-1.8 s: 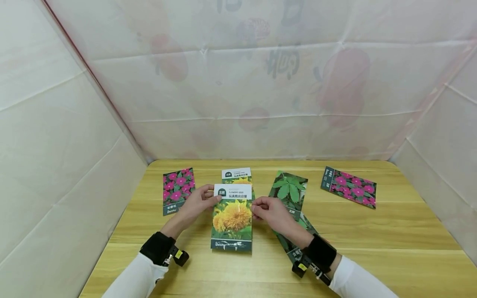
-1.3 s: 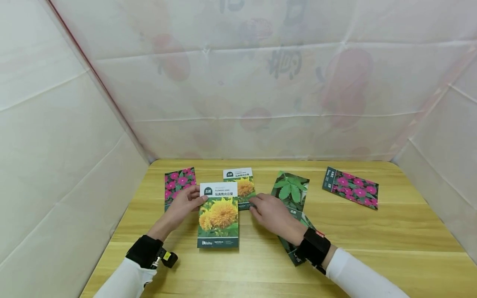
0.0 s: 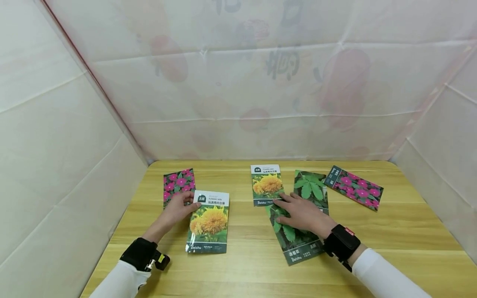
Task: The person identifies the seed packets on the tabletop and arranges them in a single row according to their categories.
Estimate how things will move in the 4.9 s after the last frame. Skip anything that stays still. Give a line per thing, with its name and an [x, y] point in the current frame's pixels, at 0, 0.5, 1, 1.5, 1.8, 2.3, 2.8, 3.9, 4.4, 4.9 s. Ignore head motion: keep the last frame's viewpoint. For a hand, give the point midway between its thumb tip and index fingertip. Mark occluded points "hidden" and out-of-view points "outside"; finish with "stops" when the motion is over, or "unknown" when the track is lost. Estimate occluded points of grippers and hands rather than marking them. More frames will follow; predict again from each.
green mimosa seed packet: [294, 232] [294, 232] [294, 232] [294, 232] [295, 232] [315, 233] stops
left hand: [194, 206] [194, 208] [195, 202] [218, 194] [243, 201] [260, 207] [256, 210] [256, 210] [256, 209] [242, 183]

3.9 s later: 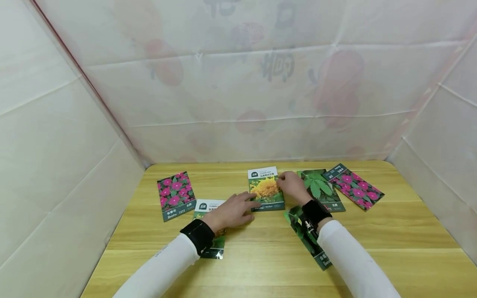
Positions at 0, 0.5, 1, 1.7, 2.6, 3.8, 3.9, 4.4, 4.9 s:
yellow sunflower seed packet: [265, 189] [266, 187] [266, 190] [258, 201] [250, 221] [243, 230] stops
left hand: [255, 213] [255, 212] [240, 186] [238, 188] [230, 205] [235, 236] [234, 236] [229, 223] [216, 209]
right hand: [278, 184] [277, 179] [279, 183] [273, 194] [266, 202] [263, 206] [263, 204] [274, 209] [297, 211]

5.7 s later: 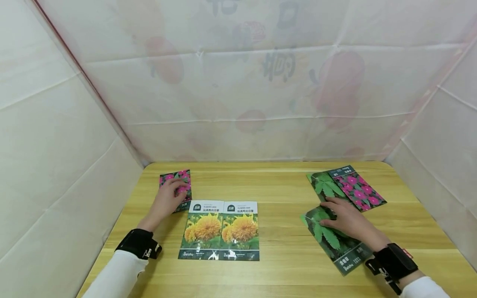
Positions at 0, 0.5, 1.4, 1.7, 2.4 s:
pink periwinkle seed packet: [175, 192] [175, 192] [170, 191] [164, 190] [174, 174]
left hand: [182, 190] [161, 182] [154, 185] [145, 183] [154, 164]
right hand: [319, 216] [326, 210] [330, 208] [329, 208] [319, 203]

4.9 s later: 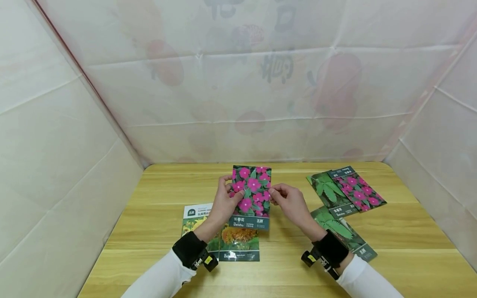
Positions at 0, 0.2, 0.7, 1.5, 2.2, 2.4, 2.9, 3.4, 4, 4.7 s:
yellow sunflower seed packet: [199, 231] [199, 231] [199, 231] [199, 231] [199, 231] [200, 233] [199, 232] [183, 223] stops
yellow sunflower seed packet: [239, 233] [239, 233] [239, 233] [239, 233] [239, 233] [240, 231] [237, 230] [218, 222] stops
pink periwinkle seed packet: [250, 197] [252, 198] [265, 206] [280, 223] [280, 228] [280, 229] [278, 229] [264, 224] [257, 223] [257, 223]
left hand: [235, 185] [237, 185] [228, 187] [217, 189] [225, 219] [230, 227] [230, 240] [211, 231] [209, 232] [211, 224]
right hand: [266, 193] [268, 194] [280, 200] [295, 218] [296, 225] [292, 220] [272, 234] [257, 230] [250, 229] [254, 225]

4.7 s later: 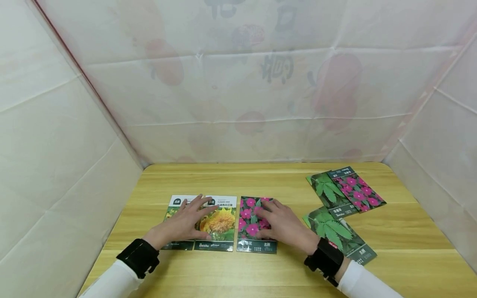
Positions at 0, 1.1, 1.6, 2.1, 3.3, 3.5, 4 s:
pink periwinkle seed packet: [357, 189] [355, 189] [355, 189] [355, 188] [359, 189] [355, 187] [325, 194]
left hand: [211, 225] [211, 201] [209, 202] [210, 202] [210, 201] [211, 202] [227, 199]
right hand: [254, 226] [348, 180] [358, 184] [360, 194] [378, 187] [375, 184] [337, 186]

